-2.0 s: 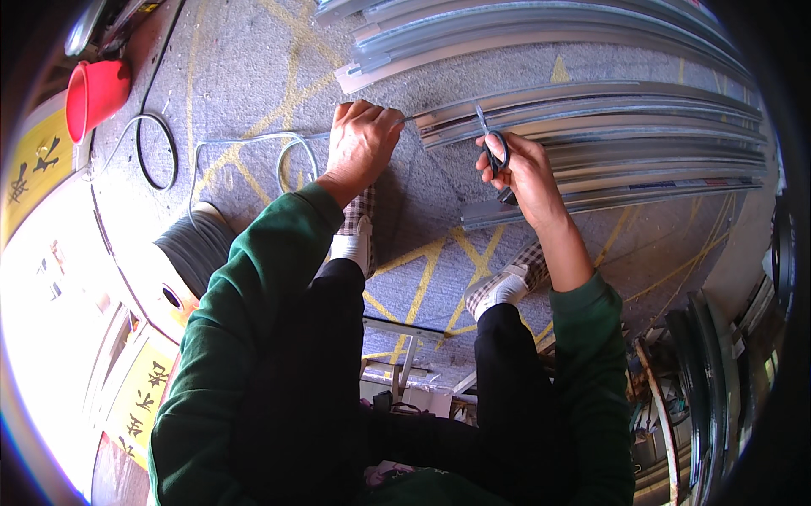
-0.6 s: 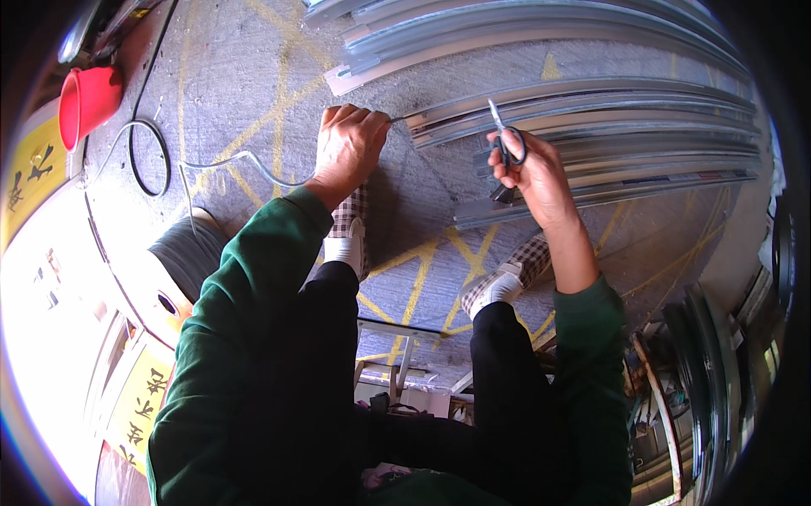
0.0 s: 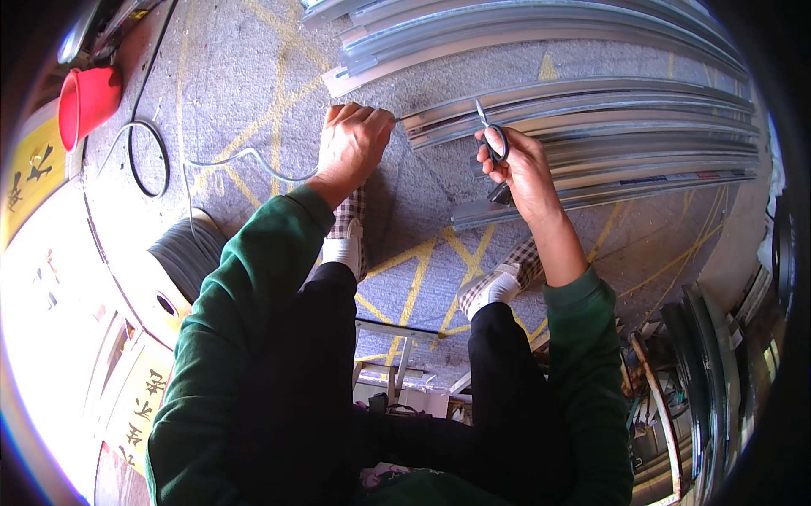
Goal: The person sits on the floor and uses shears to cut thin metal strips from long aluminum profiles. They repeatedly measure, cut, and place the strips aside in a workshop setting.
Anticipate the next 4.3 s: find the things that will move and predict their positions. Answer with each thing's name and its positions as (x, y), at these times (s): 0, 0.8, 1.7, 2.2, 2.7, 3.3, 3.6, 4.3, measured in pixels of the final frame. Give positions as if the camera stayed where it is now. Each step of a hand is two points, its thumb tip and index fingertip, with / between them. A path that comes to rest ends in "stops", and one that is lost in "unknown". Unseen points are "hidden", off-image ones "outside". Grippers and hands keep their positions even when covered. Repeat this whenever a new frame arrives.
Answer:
black-handled scissors: (490, 137) (631, 102) (578, 118) (500, 137) (484, 147) (513, 135) (500, 138) (496, 134)
grey weatherstrip: (272, 172) (320, 196) (151, 119) (307, 133) stops
left hand: (390, 126)/(388, 123) (320, 210)/(314, 207) (133, 130)/(152, 124) (217, 128)/(226, 103) (420, 150)/(424, 107) (424, 146)/(430, 103) (427, 146)/(432, 104) (428, 136)/(432, 103)
right hand: (494, 130)/(481, 138) (632, 96)/(623, 93) (585, 116)/(564, 114) (504, 131)/(488, 142) (480, 132)/(471, 143) (513, 127)/(502, 126) (501, 134)/(487, 140) (497, 132)/(484, 136)

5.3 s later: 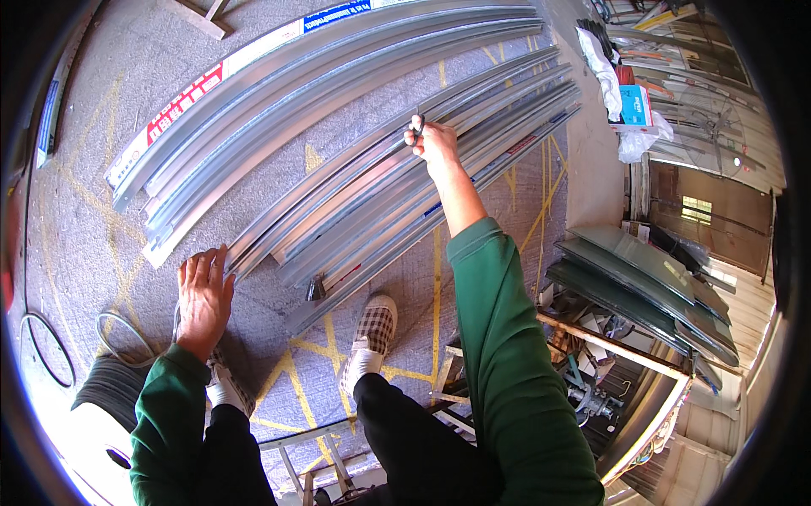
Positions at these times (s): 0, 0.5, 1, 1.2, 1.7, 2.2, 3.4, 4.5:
black-handled scissors: (417, 126) (434, 113) (338, 200) (259, 298) (237, 292) (231, 287) (325, 285) outside
grey weatherstrip: (176, 316) (176, 316) (176, 316) (139, 362) (137, 366) (142, 374) (210, 412) hidden
aluminum profile with printed label: (374, 139) (373, 131) (392, 139) stops
left hand: (227, 279)/(222, 246) (225, 281)/(222, 247) (206, 291)/(198, 275) (205, 290)/(201, 283) (204, 289)/(205, 289) (207, 294)/(206, 292) (216, 355)/(211, 350) unknown
right hand: (412, 114)/(411, 124) (428, 106)/(425, 112) (343, 190)/(331, 207) (252, 294)/(256, 303) (228, 288)/(237, 298) (224, 288)/(235, 296) (311, 303)/(313, 282) outside

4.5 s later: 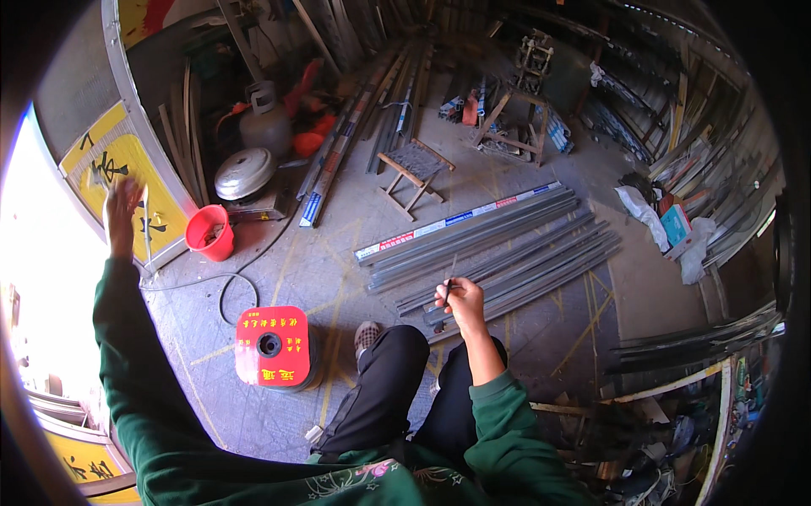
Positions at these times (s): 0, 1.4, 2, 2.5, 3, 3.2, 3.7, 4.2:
black-handled scissors: (449, 287) (453, 278) (498, 276) (441, 295) (433, 314) (433, 316) stops
grey weatherstrip: (146, 215) hidden (350, 295) (375, 278) (359, 318) (362, 318) (355, 325) (351, 303)
right hand: (440, 283)/(444, 280) (443, 277)/(447, 274) (490, 280)/(490, 272) (436, 297)/(437, 295) (425, 318)/(428, 315) (424, 319)/(428, 315) (423, 325)/(425, 322) (422, 325)/(424, 322)

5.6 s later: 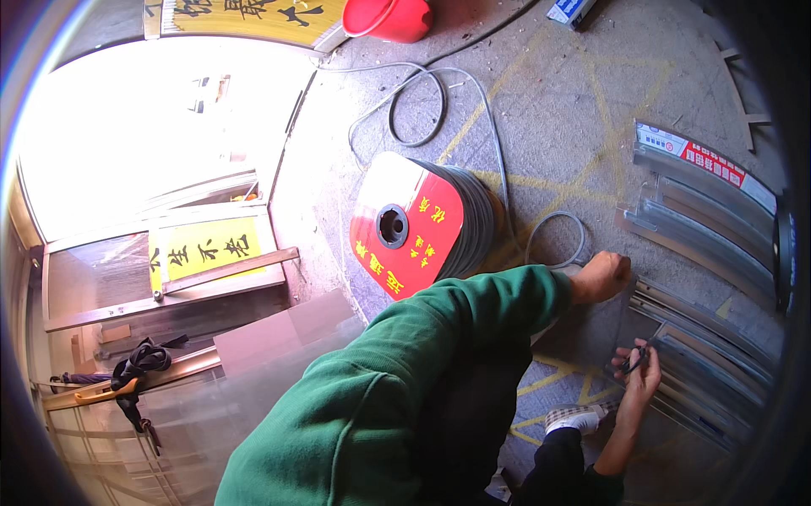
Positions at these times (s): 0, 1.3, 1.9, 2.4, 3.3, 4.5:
black-handled scissors: (636, 359) (640, 322) (640, 331) (640, 332) (690, 368) (652, 353)
grey weatherstrip: (560, 214) (567, 213) (570, 215) (570, 216) (587, 244) (546, 229)
aluminum profile with printed label: (716, 323) (716, 323) (741, 347) stops
left hand: (623, 283)/(622, 278) (641, 277)/(642, 277) (630, 298)/(637, 296) (639, 295)/(648, 282) (639, 305)/(652, 287) (637, 304)/(651, 288)
right hand: (638, 348)/(638, 337) (653, 318)/(631, 317) (656, 323)/(632, 324) (655, 328)/(630, 328) (704, 365)/(688, 359) (665, 352)/(644, 349)

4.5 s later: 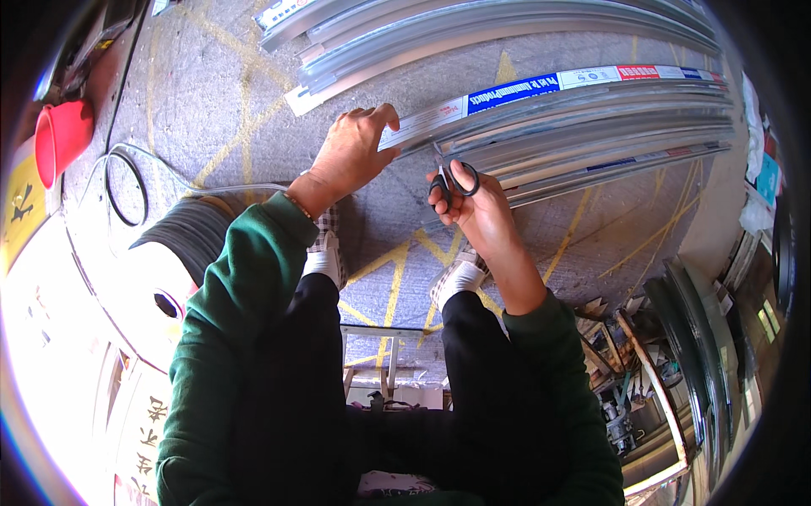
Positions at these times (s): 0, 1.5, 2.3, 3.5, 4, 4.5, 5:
black-handled scissors: (449, 175) (462, 172) (612, 104) (502, 150) (504, 163) (523, 155) (531, 143)
grey weatherstrip: (241, 188) (230, 195) (249, 185) (227, 176) stops
right hand: (461, 161)/(437, 180) (478, 158)/(447, 175) (624, 95)/(610, 98) (514, 139)/(488, 151) (511, 145)/(491, 150) (540, 145)/(512, 148) (546, 133)/(520, 137)

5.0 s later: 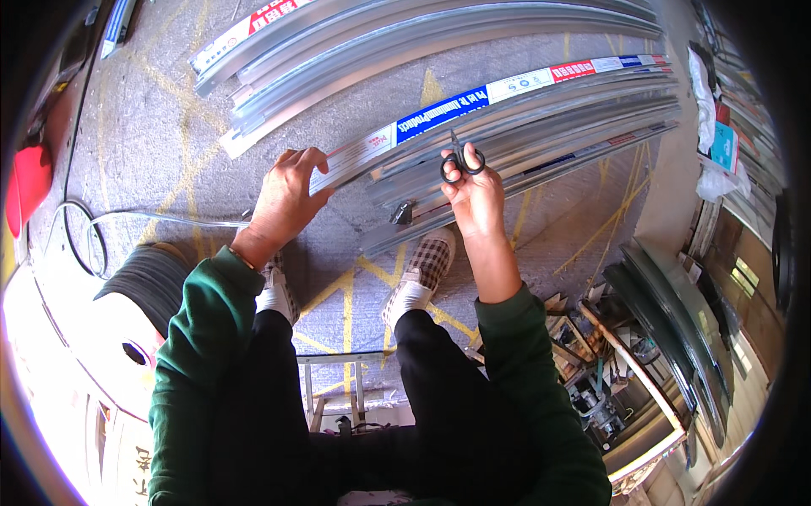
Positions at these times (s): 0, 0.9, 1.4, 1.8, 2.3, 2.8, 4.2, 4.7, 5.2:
black-handled scissors: (460, 157) (533, 112) (560, 98) (560, 96) (385, 192) (324, 199) (483, 296) (538, 433) (566, 431)
grey weatherstrip: (177, 219) (180, 214) (192, 195) (180, 182) (192, 192) (196, 206) (104, 279) (169, 213) (147, 201)
red spool of grey weatherstrip: (139, 316) (139, 316) (139, 316) (139, 316) (139, 316) (139, 316) (139, 316) (149, 286) (153, 281)
left hand: (325, 190)/(324, 165) (319, 197)/(318, 170) (317, 199)/(317, 169) (318, 191)/(318, 161) (277, 169)/(273, 163) (285, 184)/(281, 185) (163, 299)/(173, 301) (145, 276)/(155, 281) (140, 273)/(146, 271)
right hand: (473, 145)/(449, 153) (540, 100)/(531, 107) (566, 86)/(560, 93) (570, 83)/(559, 89) (389, 177)/(377, 195) (301, 186)/(314, 203) (468, 310)/(468, 282) (553, 439)/(543, 418) (573, 440)/(558, 418)

